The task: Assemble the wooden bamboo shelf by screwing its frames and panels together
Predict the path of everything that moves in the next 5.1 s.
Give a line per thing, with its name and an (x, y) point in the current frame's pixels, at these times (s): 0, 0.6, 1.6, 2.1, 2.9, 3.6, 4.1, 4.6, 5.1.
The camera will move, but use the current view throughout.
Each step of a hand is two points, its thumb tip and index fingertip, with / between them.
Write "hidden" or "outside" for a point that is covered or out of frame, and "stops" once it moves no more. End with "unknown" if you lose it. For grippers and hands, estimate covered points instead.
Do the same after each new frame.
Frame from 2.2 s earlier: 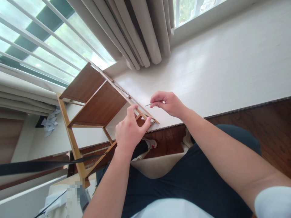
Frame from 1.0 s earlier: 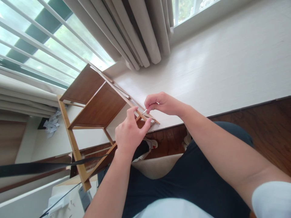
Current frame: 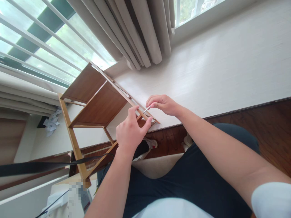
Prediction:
right hand: (149, 107)/(149, 110) (149, 105)/(156, 113) (151, 109)/(148, 111) (149, 106)/(147, 109) (150, 106)/(152, 112) (150, 106)/(150, 111) (149, 103)/(156, 113) stops

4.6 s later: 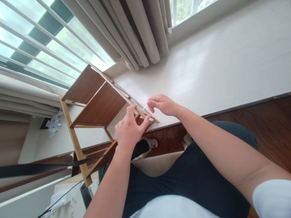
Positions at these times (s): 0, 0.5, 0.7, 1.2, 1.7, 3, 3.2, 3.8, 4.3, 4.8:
wooden bamboo shelf: (100, 116) (100, 116) (100, 116) (100, 117) (100, 117) (107, 117) (106, 118) (108, 119) (108, 119) (127, 117)
small metal hex key: (145, 107) (145, 107) (146, 103) (150, 98) (150, 99) (138, 116) (138, 116) (138, 116) (135, 123) (167, 145)
left hand: (146, 116)/(135, 107) (147, 116)/(136, 107) (147, 117)/(136, 108) (147, 118)/(138, 108) (142, 122)/(138, 110) (82, 168)/(85, 164) (84, 177)/(87, 178) (74, 180)/(80, 177) (87, 172)/(92, 171) (96, 171)/(102, 170)
right hand: (147, 102)/(153, 112) (147, 101)/(153, 110) (152, 95)/(155, 104) (153, 94)/(158, 104) (153, 94)/(158, 105) (140, 111)/(143, 117) (140, 111)/(143, 118) (140, 111)/(142, 118) (136, 121)/(143, 127) (170, 147)/(175, 152)

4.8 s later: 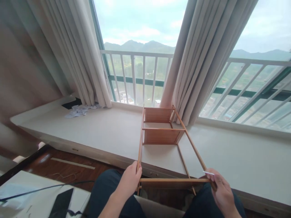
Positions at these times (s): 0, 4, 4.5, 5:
wooden bamboo shelf: (165, 144) (151, 142) stops
left hand: (140, 167)/(141, 171) outside unknown

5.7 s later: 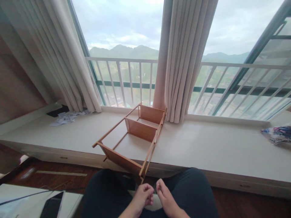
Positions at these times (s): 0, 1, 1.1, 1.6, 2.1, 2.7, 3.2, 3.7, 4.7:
left hand: (155, 188)/(152, 192) (150, 182)/(149, 185) (147, 181)/(147, 184) (146, 179)/(145, 180) (147, 176)/(146, 179) (147, 178)/(147, 179) (146, 178)/(147, 179) stops
right hand: (156, 189)/(157, 191) (154, 185)/(154, 186) (154, 183)/(155, 184) (149, 178)/(151, 180) (150, 178)/(152, 180) (148, 179)/(150, 182) (149, 180)/(149, 181) (148, 180)/(148, 182) (149, 179)/(150, 180)

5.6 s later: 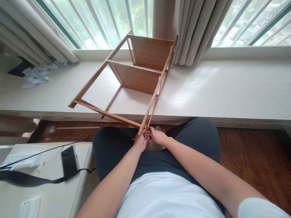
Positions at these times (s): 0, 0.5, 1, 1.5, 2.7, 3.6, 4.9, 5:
right hand: (151, 135)/(150, 128) (151, 135)/(149, 128) (152, 134)/(152, 134) (152, 133)/(152, 132) (156, 134)/(156, 132) (155, 134)/(155, 135) (155, 136)/(156, 132) (155, 136)/(156, 132)

